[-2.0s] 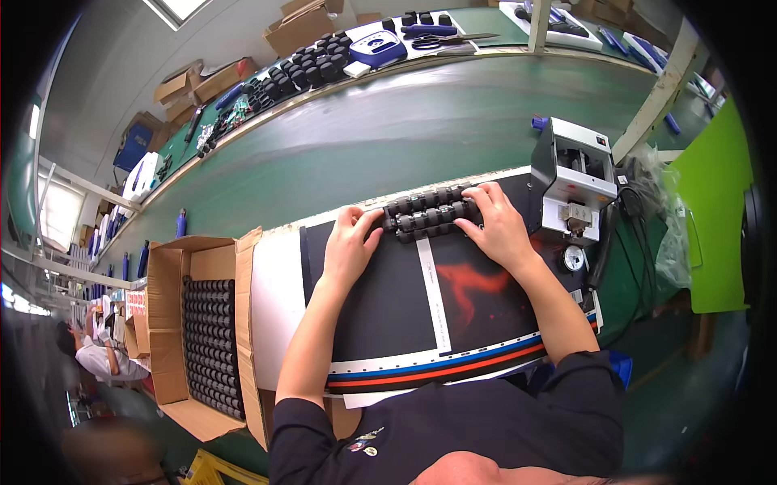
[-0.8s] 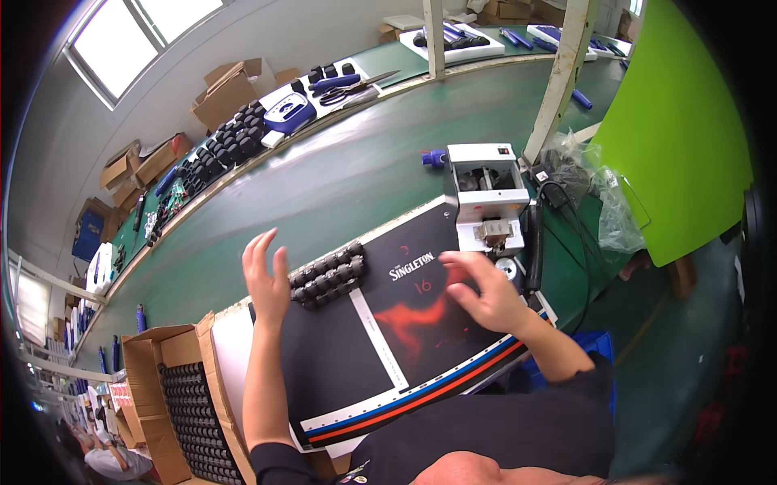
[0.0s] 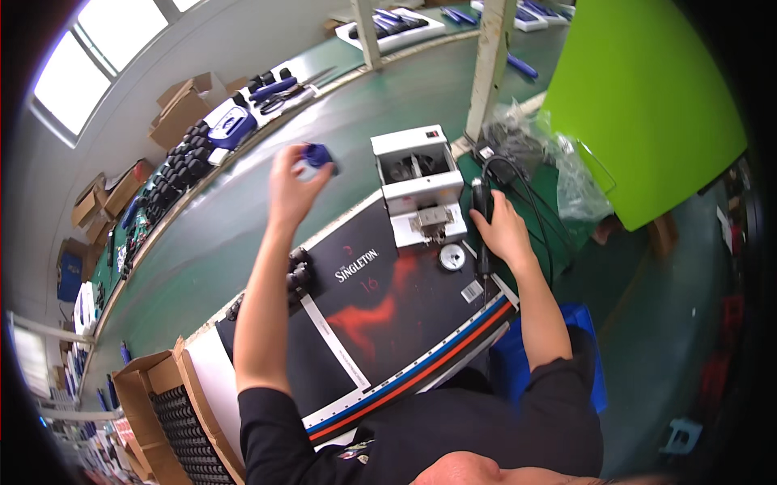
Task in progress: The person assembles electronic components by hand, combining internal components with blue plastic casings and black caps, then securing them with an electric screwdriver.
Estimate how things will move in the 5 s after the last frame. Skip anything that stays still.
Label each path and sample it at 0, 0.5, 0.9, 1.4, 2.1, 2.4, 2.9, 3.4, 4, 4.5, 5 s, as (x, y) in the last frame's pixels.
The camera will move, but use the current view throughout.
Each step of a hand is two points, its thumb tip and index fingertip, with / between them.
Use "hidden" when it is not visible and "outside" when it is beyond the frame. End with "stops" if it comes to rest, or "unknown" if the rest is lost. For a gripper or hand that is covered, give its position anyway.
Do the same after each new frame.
blue plastic casing: (313, 159) (385, 297) (385, 293) (385, 294) (386, 295) (386, 295) (387, 298) (385, 296) (304, 283) (324, 301) (335, 309)
black electric screwdriver: (482, 228) (551, 197) (476, 199) (474, 201) (490, 206) (466, 228) (440, 243) (462, 239) (488, 234) (479, 237) (479, 237)
black cap: hidden hidden hidden hidden hidden hidden hidden hidden hidden (359, 296) (374, 290)
left hand: (325, 167)/(310, 147) (412, 312)/(407, 279) (396, 305)/(391, 276) (398, 306)/(391, 276) unknown
right hand: (473, 213)/(495, 191) (569, 170)/(559, 136) (430, 220)/(464, 155) (436, 212)/(475, 155) (462, 208)/(500, 154) (427, 252)/(452, 187) (391, 274)/(410, 217) (437, 267)/(446, 194) (477, 211)/(494, 203) (381, 312)/(362, 282) (377, 305)/(368, 279)

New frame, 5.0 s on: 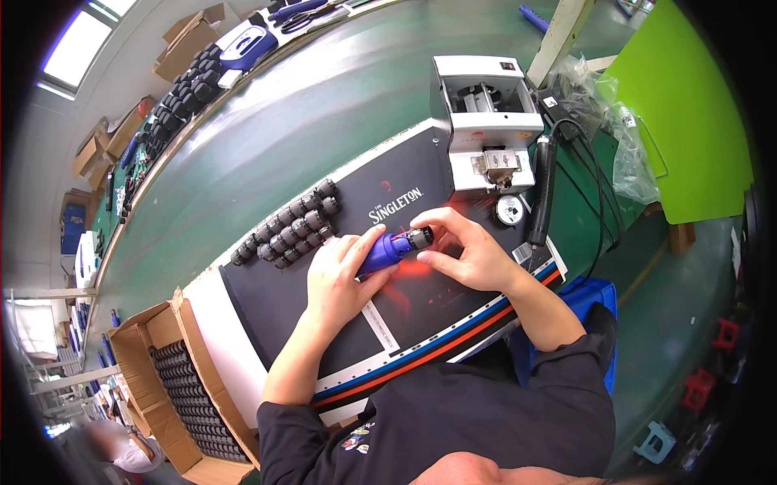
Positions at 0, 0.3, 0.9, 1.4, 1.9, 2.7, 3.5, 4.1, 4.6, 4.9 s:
blue plastic casing: (371, 257) (370, 256) (363, 258) (354, 261) (350, 272) (353, 272) (244, 186) (159, 249) stops
black cap: (420, 238) (428, 227) (426, 242) (415, 246) (407, 254) (407, 256) (235, 112) (152, 212) stops
left hand: (388, 268)/(382, 226) (387, 266)/(380, 226) (378, 270)/(384, 233) (376, 274)/(384, 232) (379, 281)/(379, 247) (386, 284)/(385, 249) (276, 223)/(239, 190) (201, 222)/(192, 207) (258, 244)/(253, 230) (267, 223)/(258, 201)
right hand: (421, 256)/(414, 224) (430, 245)/(419, 218) (432, 244)/(424, 238) (424, 259)/(421, 242) (417, 269)/(420, 245) (416, 276)/(427, 254) (499, 229)/(469, 191) (490, 218)/(464, 196) (475, 222)/(455, 209) (463, 229)/(448, 217)

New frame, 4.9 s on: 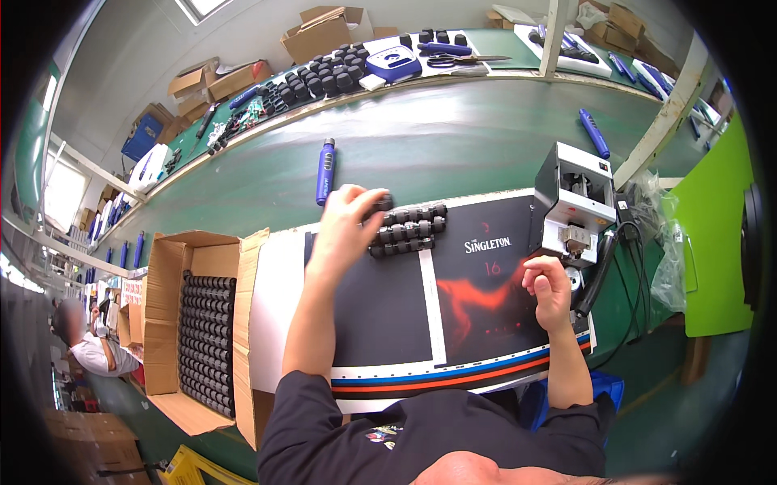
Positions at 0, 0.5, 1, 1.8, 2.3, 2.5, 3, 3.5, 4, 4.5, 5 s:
blue plastic casing: (594, 133) (594, 133) (594, 133) (594, 133) (594, 133) (594, 133) (594, 133) (594, 133) (559, 128) (526, 116) (534, 286)
black electric screwdriver: (599, 274) (599, 274) (599, 274) (599, 274) (599, 274) (599, 274) (599, 274) (585, 275) (578, 279) (583, 278) (673, 292)
cluster of black caps: (406, 229) (406, 229) (406, 229) (406, 229) (406, 229) (406, 229) (402, 229) (455, 224) stops
left hand: (381, 214)/(382, 193) (347, 228)/(346, 210) (356, 229)/(368, 207) (370, 230)/(366, 213) (369, 233)/(366, 217) (373, 231)/(367, 216) (375, 261)/(371, 207) (417, 150)/(404, 129) (546, 155)/(548, 142) (482, 133)/(468, 116) (505, 302)/(513, 274)
right hand: (538, 277)/(527, 266) (536, 281)/(525, 272) (528, 280)/(520, 274) (523, 284)/(519, 278) unknown

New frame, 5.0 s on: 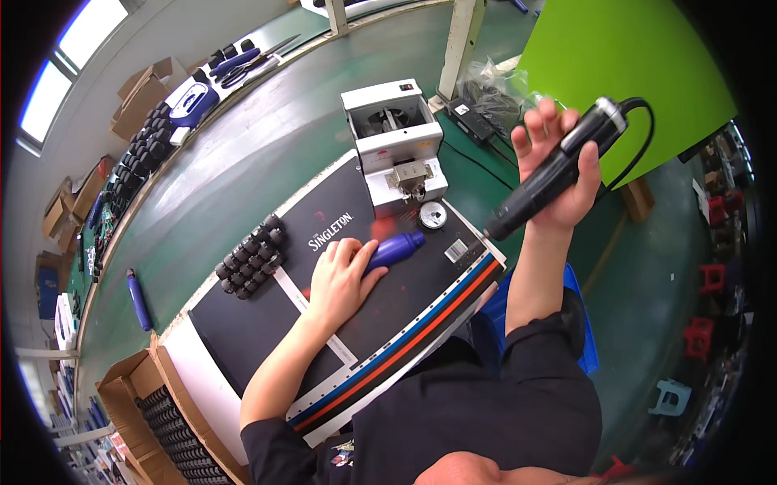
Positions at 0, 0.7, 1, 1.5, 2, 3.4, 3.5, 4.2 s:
blue plastic casing: (376, 257) (381, 256) (378, 254) (378, 255) (379, 256) (249, 244) (249, 244) (312, 275)
black electric screwdriver: (559, 169) (471, 129) (467, 121) (480, 153) (460, 178) (471, 183) (470, 185) (466, 188)
left hand: (382, 273)/(373, 244) (384, 273)/(379, 247) (383, 272)/(382, 245) (383, 271)/(384, 246) (385, 274)/(388, 249) (258, 256)/(252, 235) (256, 256)/(251, 235) (336, 273)/(331, 257)
right hand: (595, 150)/(562, 117) (420, 137)/(446, 76) (420, 120)/(442, 71) (438, 161)/(456, 105) (414, 195)/(437, 141) (459, 154)/(476, 158) (458, 155)/(476, 157) (352, 279)/(340, 246)

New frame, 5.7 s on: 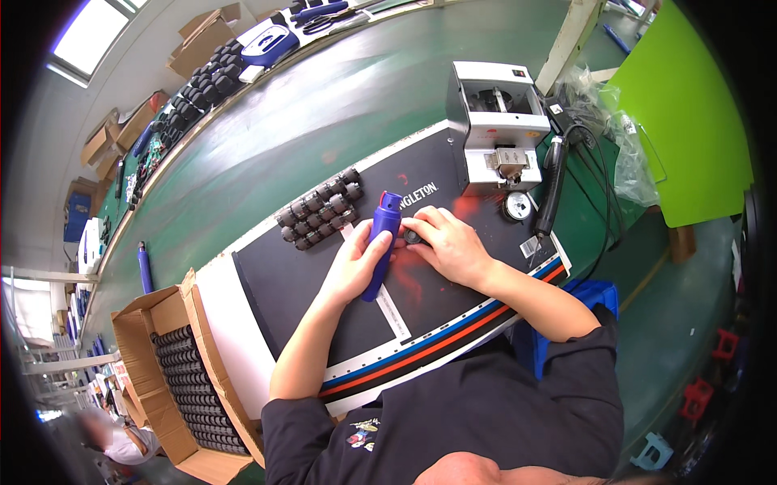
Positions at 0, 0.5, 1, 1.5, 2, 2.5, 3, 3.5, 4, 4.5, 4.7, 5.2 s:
blue plastic casing: (380, 247) (384, 240) (388, 250) (382, 256) (383, 252) (384, 252) (392, 253) (406, 269) (405, 251) (410, 253) (413, 251) (383, 233)
black cap: (413, 236) (444, 204) (436, 232) (430, 238) (428, 234) (428, 235) (427, 221) (437, 217) (448, 220) (455, 227) (456, 231) (436, 215)
left hand: (388, 233)/(394, 222) (399, 256)/(389, 222) (399, 267)/(397, 229) (405, 276)/(396, 237) (402, 271)/(396, 234) (404, 269)/(398, 233) (410, 264)/(397, 226) (408, 269)/(421, 243) (411, 273)/(404, 227) (410, 274)/(409, 233) (412, 273)/(413, 239) (381, 250)/(379, 211)
right hand: (416, 246)/(404, 218) (444, 224)/(438, 189) (435, 249)/(435, 229) (435, 256)/(429, 234) (436, 257)/(432, 235) (435, 257)/(431, 238) (447, 230)/(433, 211) (447, 227)/(436, 219) (457, 225)/(436, 213) (462, 220)/(426, 228) (464, 221)/(414, 230) (493, 247)/(404, 257)

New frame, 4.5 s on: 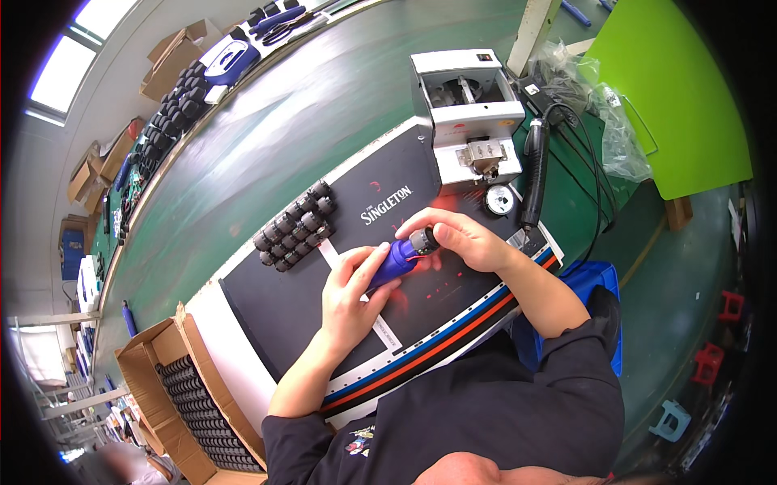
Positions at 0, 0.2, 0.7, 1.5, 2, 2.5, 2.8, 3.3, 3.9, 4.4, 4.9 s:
blue plastic casing: (386, 267) (389, 265) (347, 257) (207, 209) (178, 250) stops
black cap: (424, 241) (426, 244) (397, 235) (195, 184) (172, 213) stops
left hand: (393, 284)/(384, 245) (394, 283)/(389, 250) (355, 267)/(345, 231) (225, 209)/(207, 212) (278, 338)/(249, 321) (234, 448)/(209, 434) (168, 340)/(147, 334) (184, 329)/(179, 323) (185, 334)/(190, 339) (177, 334)/(184, 341) (188, 352)/(185, 347)
right hand: (436, 226)/(401, 237) (438, 227)/(390, 240) (470, 254)/(382, 270) (464, 269)/(397, 277) (453, 230)/(403, 249) (464, 242)/(406, 241) (526, 281)/(461, 257) (562, 315)/(525, 272) (468, 280)/(463, 275) (458, 289)/(459, 283) (453, 306)/(454, 298)

